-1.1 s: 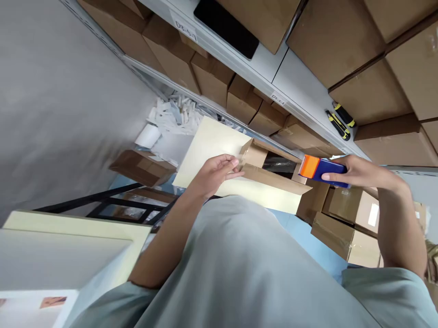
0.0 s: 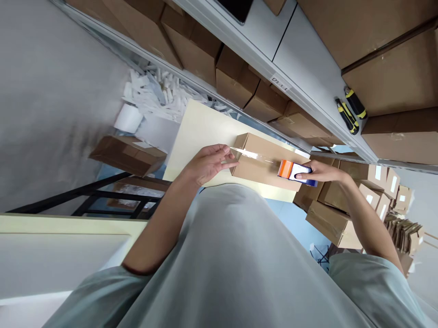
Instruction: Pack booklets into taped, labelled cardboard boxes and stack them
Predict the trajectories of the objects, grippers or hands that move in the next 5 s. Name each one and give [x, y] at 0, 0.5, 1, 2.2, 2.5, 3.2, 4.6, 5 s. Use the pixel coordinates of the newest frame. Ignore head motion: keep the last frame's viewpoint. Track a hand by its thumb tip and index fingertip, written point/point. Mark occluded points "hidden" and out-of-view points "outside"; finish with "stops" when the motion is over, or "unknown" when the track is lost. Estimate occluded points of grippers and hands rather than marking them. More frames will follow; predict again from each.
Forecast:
orange and blue tape dispenser: [296, 172] [293, 174] hidden [321, 183] [315, 181] [307, 179] [315, 76] [317, 79]
left hand: [233, 149]/[229, 154] [236, 149]/[230, 152] [242, 152]/[237, 150] [245, 154]/[238, 149] [243, 154]/[239, 149] [248, 155]/[240, 152] [306, 140]/[317, 122] [244, 160]/[235, 140]

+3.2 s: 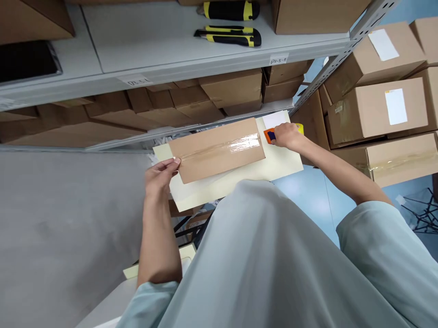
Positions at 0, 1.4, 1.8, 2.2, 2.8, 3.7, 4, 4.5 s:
orange and blue tape dispenser: [282, 135] [140, 28] stops
left hand: [183, 159]/[176, 161] [153, 106]/[142, 76] [167, 168]/[150, 157] [180, 157]/[181, 160] [180, 156]/[180, 159] [213, 165]/[208, 148] [175, 167]/[163, 158] unknown
right hand: [272, 142]/[277, 135] [133, 44]/[127, 24] [236, 118]/[238, 102] [252, 143]/[257, 135] [253, 136]/[261, 133] [229, 158]/[226, 141] [247, 147]/[251, 130] [245, 139]/[254, 143]

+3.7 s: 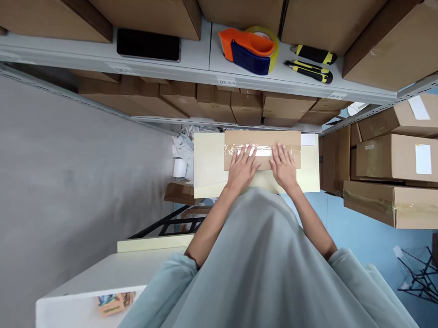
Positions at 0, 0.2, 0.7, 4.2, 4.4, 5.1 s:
brown cardboard box: [263, 150] [262, 151] [263, 151] [259, 161] stops
left hand: [259, 163]/[257, 148] [223, 156]/[214, 145] unknown
right hand: [272, 160]/[272, 146] [290, 156]/[295, 143] [295, 149]/[294, 154] [314, 142]/[311, 143] [316, 141]/[311, 141] [297, 144]/[293, 135]

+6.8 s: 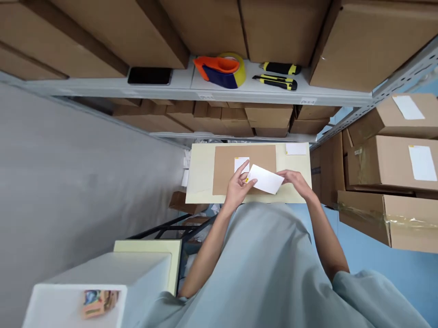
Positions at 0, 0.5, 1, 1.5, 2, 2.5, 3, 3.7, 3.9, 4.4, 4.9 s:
white label with yellow corner: [265, 179] [270, 166] [266, 175] [274, 166] [270, 165] [255, 174] [233, 184] [190, 176] [175, 178] [169, 187] [171, 178]
white label backing paper: hidden hidden hidden hidden hidden hidden hidden [156, 188] [131, 193] [102, 153] hidden
left hand: [258, 179]/[252, 164] [250, 179]/[253, 177] [247, 188]/[249, 192] [260, 197]/[259, 195] [257, 195]/[257, 193] [250, 191]/[247, 192] [240, 192]/[242, 193] [135, 195]/[143, 199] [100, 193]/[111, 199] [109, 148]/[109, 151] [153, 157]/[165, 159]
right hand: [285, 170]/[277, 177] [265, 183]/[268, 185] [254, 193]/[261, 189] [258, 180]/[261, 189] [253, 178]/[257, 187] [254, 180]/[257, 203] [239, 192]/[241, 191] [196, 175]/[209, 180] [177, 169]/[194, 174] [164, 186]/[181, 192] [167, 184]/[178, 186]

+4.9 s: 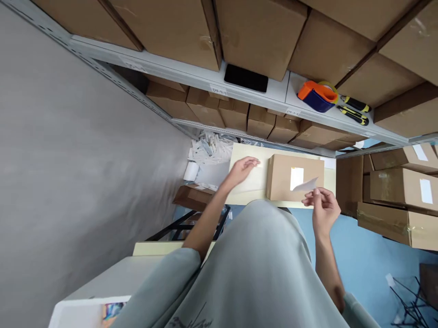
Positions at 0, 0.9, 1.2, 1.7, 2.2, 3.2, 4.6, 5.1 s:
white label with yellow corner: [306, 185] [312, 179] [321, 181] [321, 180] [338, 173] [309, 184] [298, 176] [298, 176]
left hand: [256, 160]/[255, 161] [308, 181]/[299, 182] [316, 182]/[306, 183] [315, 184]/[307, 184] [294, 180]/[292, 179] [303, 185]/[301, 187] [290, 175]/[290, 181] [289, 176]/[289, 179]
right hand: [314, 190]/[312, 191] [321, 186]/[318, 185] [327, 183]/[323, 185] [326, 184]/[324, 187] [342, 181]/[339, 184] [317, 194]/[314, 197] [303, 177]/[301, 179] [303, 177]/[300, 179]

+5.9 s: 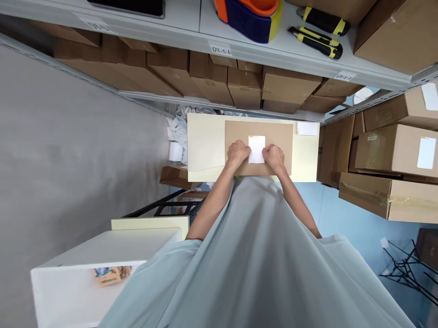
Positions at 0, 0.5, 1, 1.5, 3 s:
left hand: [250, 149]/[247, 150] [249, 150]/[248, 150] [255, 149]/[256, 138] [255, 161]/[254, 144] [256, 157]/[254, 143]
right hand: [265, 149]/[264, 153] [266, 149]/[264, 152] [262, 148]/[263, 141] [258, 160]/[262, 145] [257, 148]/[260, 135]

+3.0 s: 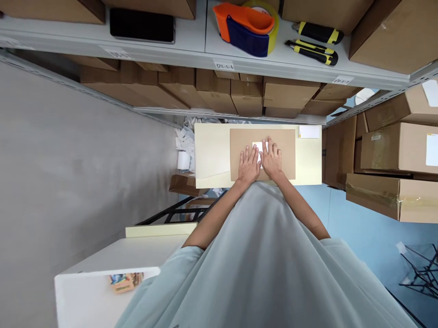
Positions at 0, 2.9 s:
brown cardboard box: [263, 154] [399, 240]
white label with yellow corner: [259, 152] [421, 234]
left hand: [260, 162]/[258, 148] [395, 234]/[386, 225]
right hand: [261, 152]/[264, 140] [421, 261]/[411, 258]

